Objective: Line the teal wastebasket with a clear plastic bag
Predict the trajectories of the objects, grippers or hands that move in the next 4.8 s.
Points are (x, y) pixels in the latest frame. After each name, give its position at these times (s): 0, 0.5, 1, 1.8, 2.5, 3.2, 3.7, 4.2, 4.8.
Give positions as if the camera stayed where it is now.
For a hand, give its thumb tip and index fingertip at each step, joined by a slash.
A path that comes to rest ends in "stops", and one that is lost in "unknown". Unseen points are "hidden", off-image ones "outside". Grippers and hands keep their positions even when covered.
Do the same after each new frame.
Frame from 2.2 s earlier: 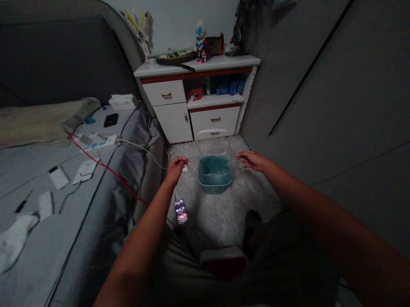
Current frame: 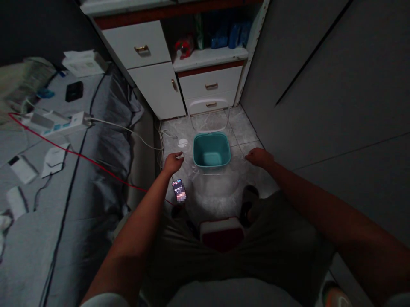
white wastebasket rim ring: (210, 117) (210, 117) (208, 117) (210, 148) (210, 148) (210, 148) (210, 148) (210, 148) (206, 141)
left hand: (185, 159)/(184, 155) (183, 154)/(182, 148) (183, 155)/(182, 150) (191, 158)/(187, 163) unknown
right hand: (246, 158)/(249, 160) (242, 147)/(243, 142) (230, 118)/(230, 113) (228, 177)/(232, 182) (244, 120)/(248, 138) (241, 96)/(235, 117) (223, 152)/(224, 153) (224, 161)/(223, 161) (222, 154)/(220, 153)

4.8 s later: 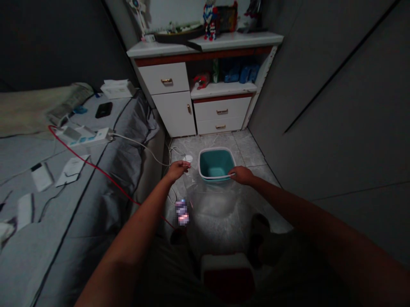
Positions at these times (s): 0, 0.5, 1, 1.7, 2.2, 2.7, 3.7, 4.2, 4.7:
clear plastic bag: (218, 206) (220, 206) (219, 203) (222, 214) (224, 199) (228, 177) (237, 158) (225, 139) (224, 154)
white wastebasket rim ring: (217, 163) (215, 140) (214, 132) stops
left hand: (192, 166)/(189, 165) (191, 166)/(189, 165) (191, 167)/(190, 168) (183, 175)/(181, 171) unknown
right hand: (231, 176)/(229, 175) (227, 133)/(226, 131) (226, 125)/(229, 114) (252, 189)/(252, 192) unknown

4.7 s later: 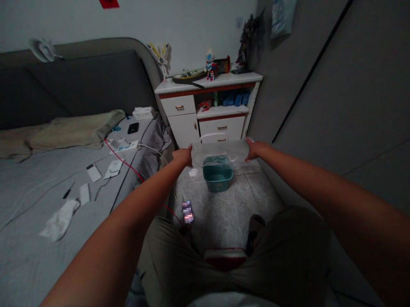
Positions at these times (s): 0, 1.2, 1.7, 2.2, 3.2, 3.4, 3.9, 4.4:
clear plastic bag: (220, 155) (216, 160) (218, 167) (218, 165) (218, 167) (217, 167) (218, 168) (218, 171)
white wastebasket rim ring: (215, 144) (215, 144) (221, 167) (217, 157) (216, 143) stops
left hand: (194, 168)/(192, 145) (201, 166)/(199, 151) (203, 170)/(202, 158) (206, 160)/(204, 154) (202, 145)/(202, 142) (202, 149)/(203, 148) (203, 174)/(205, 175) (201, 183)/(202, 184)

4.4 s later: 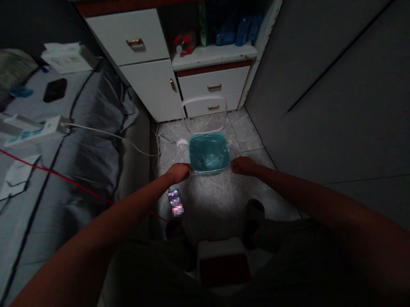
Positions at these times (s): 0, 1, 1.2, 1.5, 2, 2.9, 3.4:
white wastebasket rim ring: (205, 114) (205, 114) (205, 114) (205, 114) (205, 114) (204, 115) (210, 149)
left hand: (187, 175)/(189, 177) (189, 145)/(188, 147) (188, 143)/(188, 146) (188, 139)/(188, 144) (188, 139)/(189, 142) (181, 117)/(182, 119) (191, 153)/(191, 149)
right hand: (235, 170)/(234, 171) (227, 142)/(226, 140) (227, 139)/(227, 141) (226, 136)/(228, 139) unknown

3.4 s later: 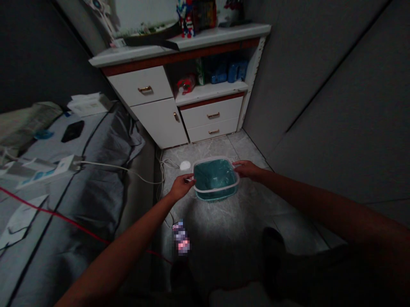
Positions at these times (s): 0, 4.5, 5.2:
left hand: (196, 180)/(196, 176) (198, 193)/(194, 179) (194, 208)/(189, 210)
right hand: (230, 170)/(231, 166) (222, 185)/(225, 184) (249, 203)/(250, 205)

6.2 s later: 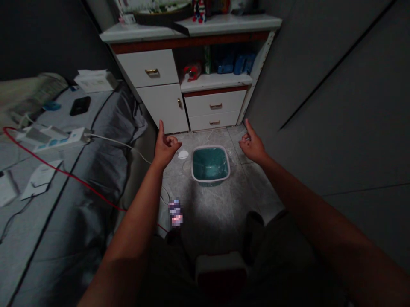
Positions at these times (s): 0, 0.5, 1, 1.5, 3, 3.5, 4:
white wastebasket rim ring: (210, 164) (211, 165) (210, 163) (210, 163) (208, 131) stops
left hand: (183, 145)/(163, 122) (194, 189)/(195, 185) (192, 195)/(199, 182) (190, 192)/(193, 192) (187, 172)/(187, 171) (179, 162)/(179, 164) (165, 164)/(162, 163)

